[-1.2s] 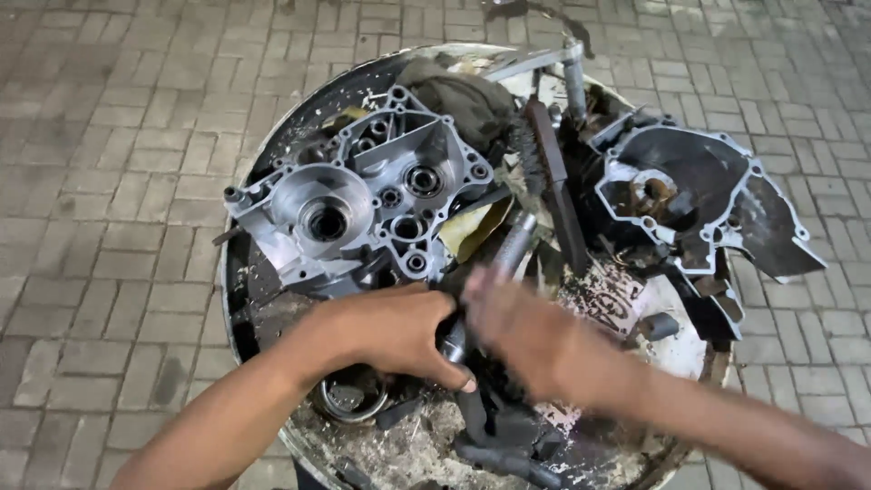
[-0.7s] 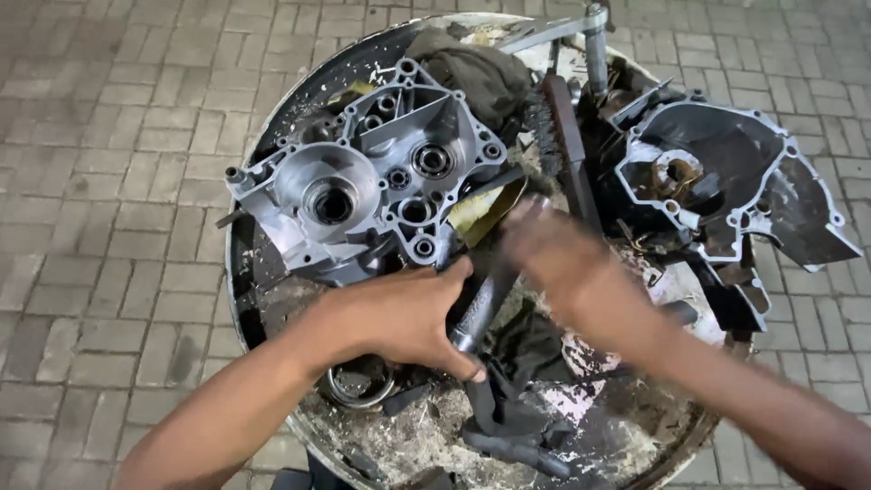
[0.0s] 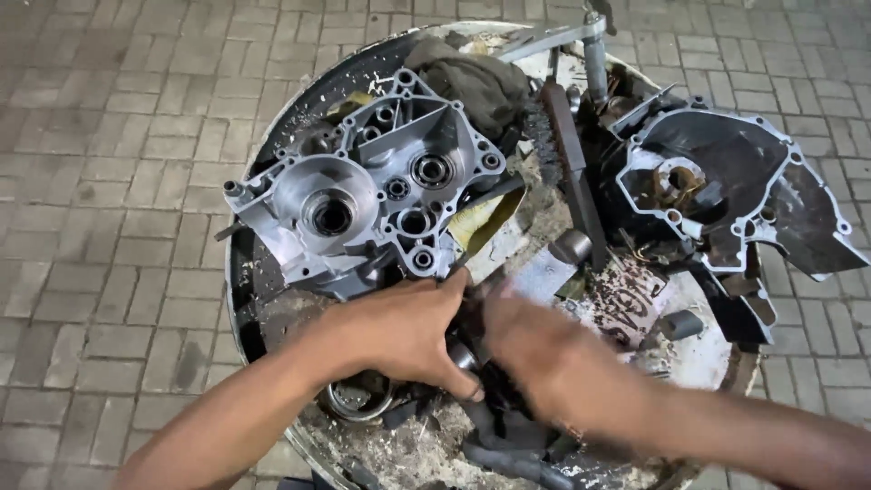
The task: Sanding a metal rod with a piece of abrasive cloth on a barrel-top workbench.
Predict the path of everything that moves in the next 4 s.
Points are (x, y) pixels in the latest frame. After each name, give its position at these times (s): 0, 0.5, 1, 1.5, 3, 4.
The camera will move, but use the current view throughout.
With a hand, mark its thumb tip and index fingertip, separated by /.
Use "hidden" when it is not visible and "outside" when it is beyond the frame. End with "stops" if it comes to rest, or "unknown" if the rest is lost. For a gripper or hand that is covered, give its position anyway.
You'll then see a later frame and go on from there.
flat metal rod with round ends: (524, 290) (520, 296) (516, 292) (507, 294) (500, 272) (491, 279)
small reddish abrasive cloth: (495, 298) (586, 257) hidden hidden (559, 238) (534, 216)
left hand: (464, 405)/(461, 288) (492, 402)/(465, 293) (479, 374)/(474, 282) (477, 392)/(482, 294) (503, 371)/(461, 299) (486, 364)/(456, 291)
right hand: (530, 344)/(490, 359) (589, 254)/(568, 240) (545, 310)/(537, 250) (541, 290)/(534, 226) (526, 262)/(562, 226) (491, 302)/(476, 301)

